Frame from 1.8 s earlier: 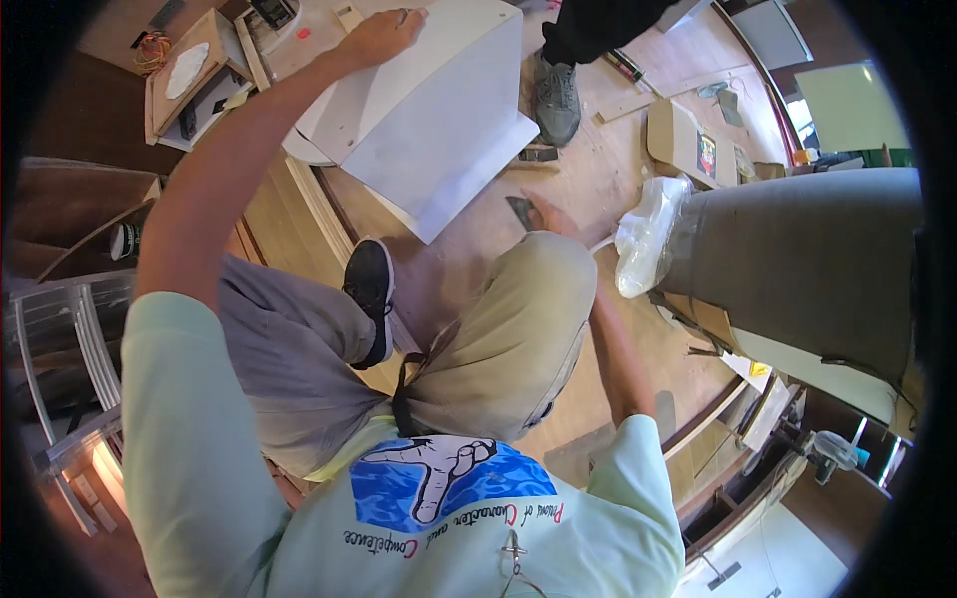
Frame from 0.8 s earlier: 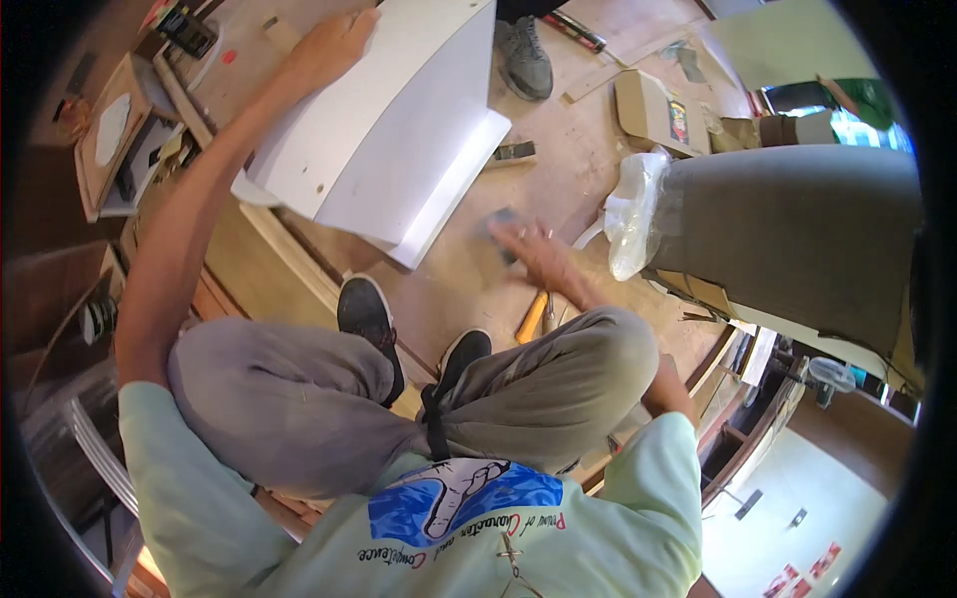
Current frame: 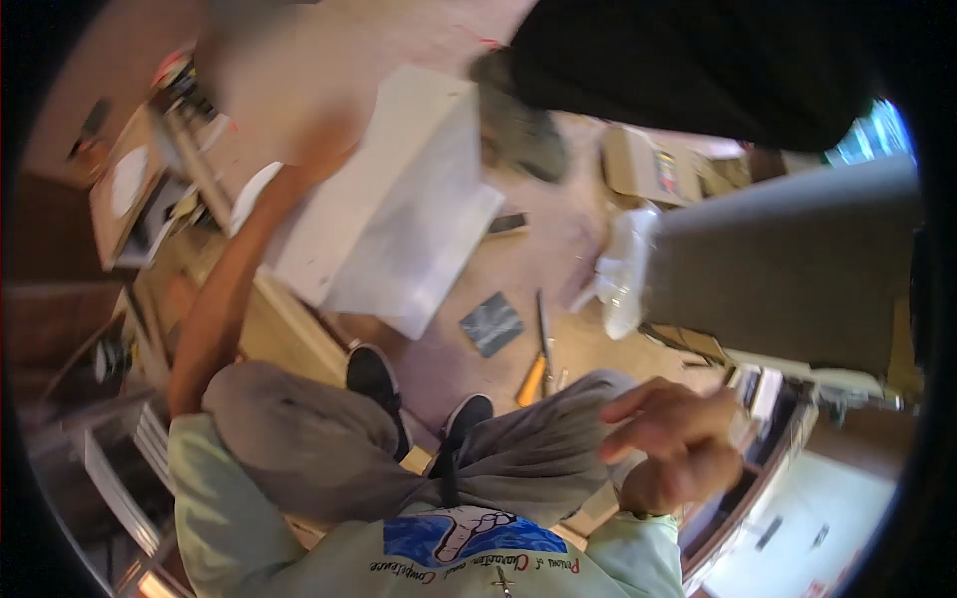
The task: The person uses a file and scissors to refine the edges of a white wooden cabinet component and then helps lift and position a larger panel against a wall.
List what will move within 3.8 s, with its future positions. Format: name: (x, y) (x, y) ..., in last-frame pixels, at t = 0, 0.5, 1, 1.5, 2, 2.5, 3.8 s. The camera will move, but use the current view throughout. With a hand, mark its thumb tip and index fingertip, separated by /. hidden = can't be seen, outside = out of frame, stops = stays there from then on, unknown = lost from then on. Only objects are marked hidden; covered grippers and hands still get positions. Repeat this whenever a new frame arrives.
left hand: (358, 116)/(356, 118) (369, 101)/(353, 133) (370, 101)/(358, 128) (377, 100)/(361, 126) (368, 104)/(353, 127) (365, 104)/(355, 125) (358, 102)/(348, 116)
right hand: (667, 509)/(649, 476) outside/(666, 564) (729, 505)/(702, 449) (756, 518)/(699, 489) (689, 558)/(666, 592) (677, 585)/(697, 597) (718, 510)/(708, 535)

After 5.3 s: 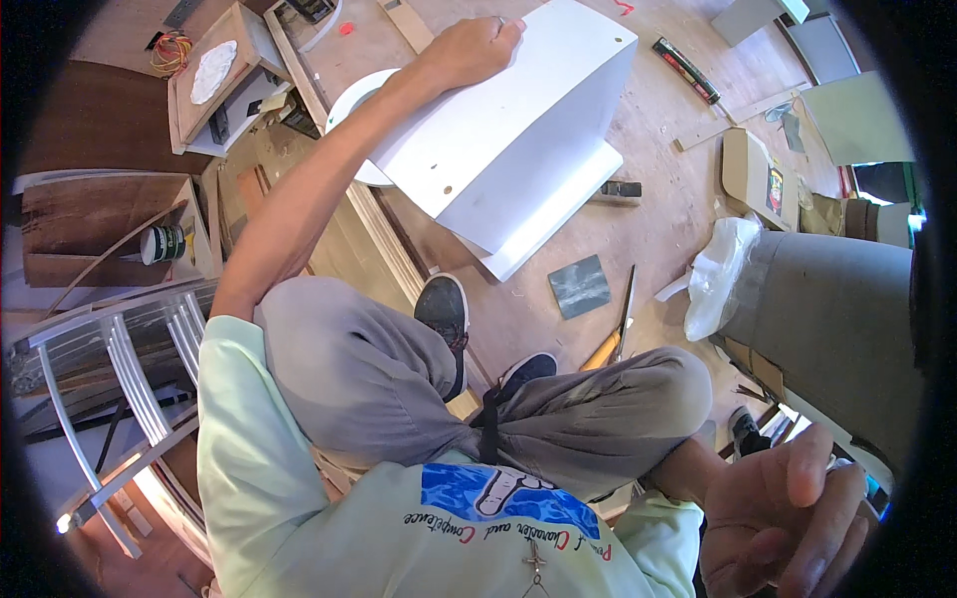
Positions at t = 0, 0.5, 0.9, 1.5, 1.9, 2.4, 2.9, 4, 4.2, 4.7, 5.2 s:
right hand: (785, 537)/(779, 569) (793, 566)/(788, 572) outside/(776, 585) (823, 492)/(802, 509) (796, 566)/(806, 564) (790, 513)/(810, 502) (768, 571)/(773, 581) (802, 527)/(760, 590) (798, 531)/outside (813, 530)/outside unknown

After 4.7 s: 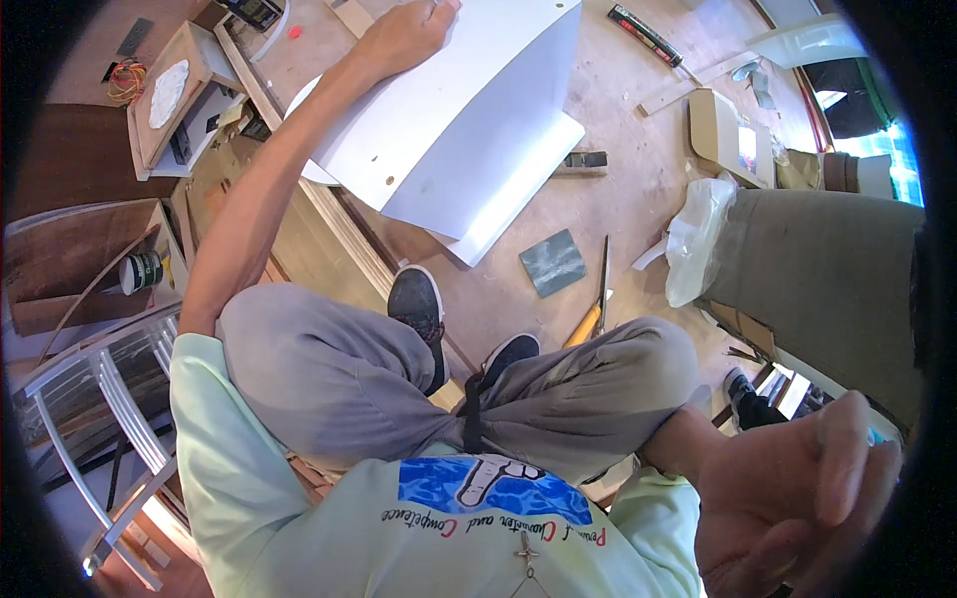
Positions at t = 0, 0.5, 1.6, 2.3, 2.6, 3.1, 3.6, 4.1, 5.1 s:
left hand: (444, 2)/(423, 22) (448, 5)/(428, 30) (428, 18)/(427, 13) (430, 9)/(413, 20) (432, 12)/(424, 33) (438, 17)/(425, 40) (464, 22)/(438, 38) (438, 14)/(422, 25) (427, 4)/(423, 20)

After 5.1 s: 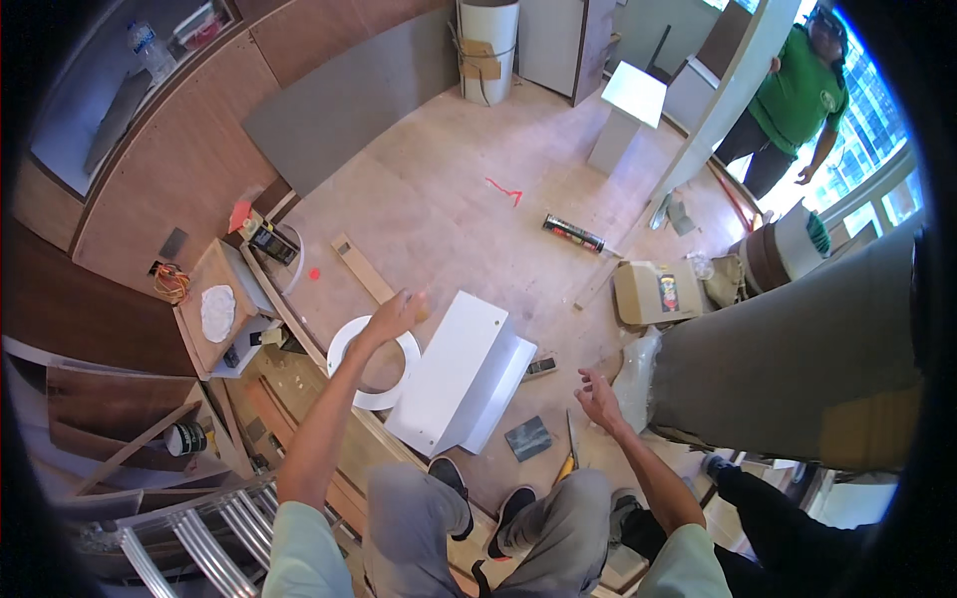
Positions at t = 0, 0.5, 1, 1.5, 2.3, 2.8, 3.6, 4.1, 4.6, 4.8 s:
long white wooden panel: (733, 93) (733, 93) (733, 93) (733, 93) (733, 93) (755, 117) (759, 83) outside outside outside
left hand: (419, 295)/(416, 295) (330, 544)/(336, 551) (330, 326)/(337, 337) (519, 321)/(512, 336) (653, 148)/(635, 170) (792, 26)/(752, 3) (757, 29)/(742, 7) unknown
right hand: (577, 394)/(582, 372) (661, 512)/(672, 489) (722, 406)/(724, 395) (804, 57)/(803, 64) (768, 12)/(762, 16) (811, 21)/(801, 22) unknown

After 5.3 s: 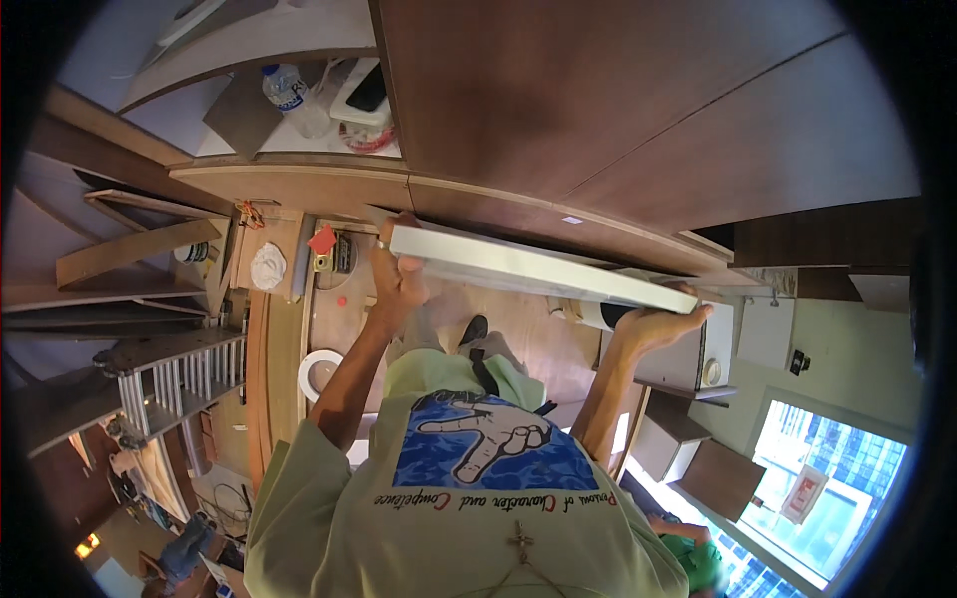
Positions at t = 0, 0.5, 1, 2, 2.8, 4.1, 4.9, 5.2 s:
long white wooden panel: (535, 274) (498, 234) (470, 217) (461, 191) (462, 190) (471, 181) (445, 150) (448, 140)
small folded sandpaper piece: hidden hidden hidden (323, 130) (338, 122) hidden (377, 340) (374, 388)
left hand: (414, 256)/(415, 228) (371, 185)/(382, 179) (344, 167)/(356, 164) (350, 125)/(363, 119) (353, 124)/(359, 114) (304, 169)/(307, 155) (389, 333)/(375, 320) (385, 384)/(371, 369)
right hand: (714, 314)/(685, 288) (678, 252)/(651, 234) (637, 215)/(610, 200) (620, 176)/(603, 158) (600, 158)/(595, 153) (560, 238)/(553, 241) (488, 223)/(485, 227) (459, 276)/(453, 277)

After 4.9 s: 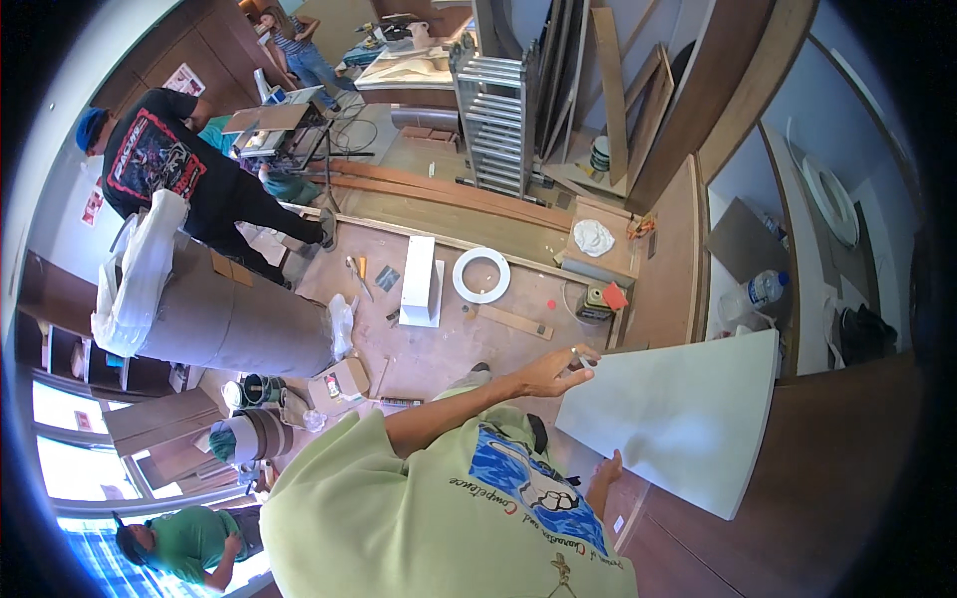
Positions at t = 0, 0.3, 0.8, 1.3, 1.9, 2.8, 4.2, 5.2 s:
long white wooden panel: (680, 416) (685, 417) (698, 432) (698, 432) (698, 432) (698, 432) hidden hidden
small folded sandpaper piece: (580, 360) (535, 348) (445, 299) (456, 290) (549, 255) (618, 232) (569, 190) (472, 174)
left hand: (590, 374)/(594, 360) (543, 361)/(549, 347) (451, 305)/(458, 296) (464, 295)/(467, 287) (551, 258)/(550, 250) (613, 235)/(611, 227) (564, 188)/(565, 178) (479, 169)/(470, 170)
right hand: (617, 452)/(613, 448) (579, 424)/(577, 418) (561, 386)/(559, 384) (550, 316)/(548, 310) (559, 270)/(545, 267) (612, 243)/(602, 239) (583, 192)/(579, 190) (515, 133)/(505, 134)

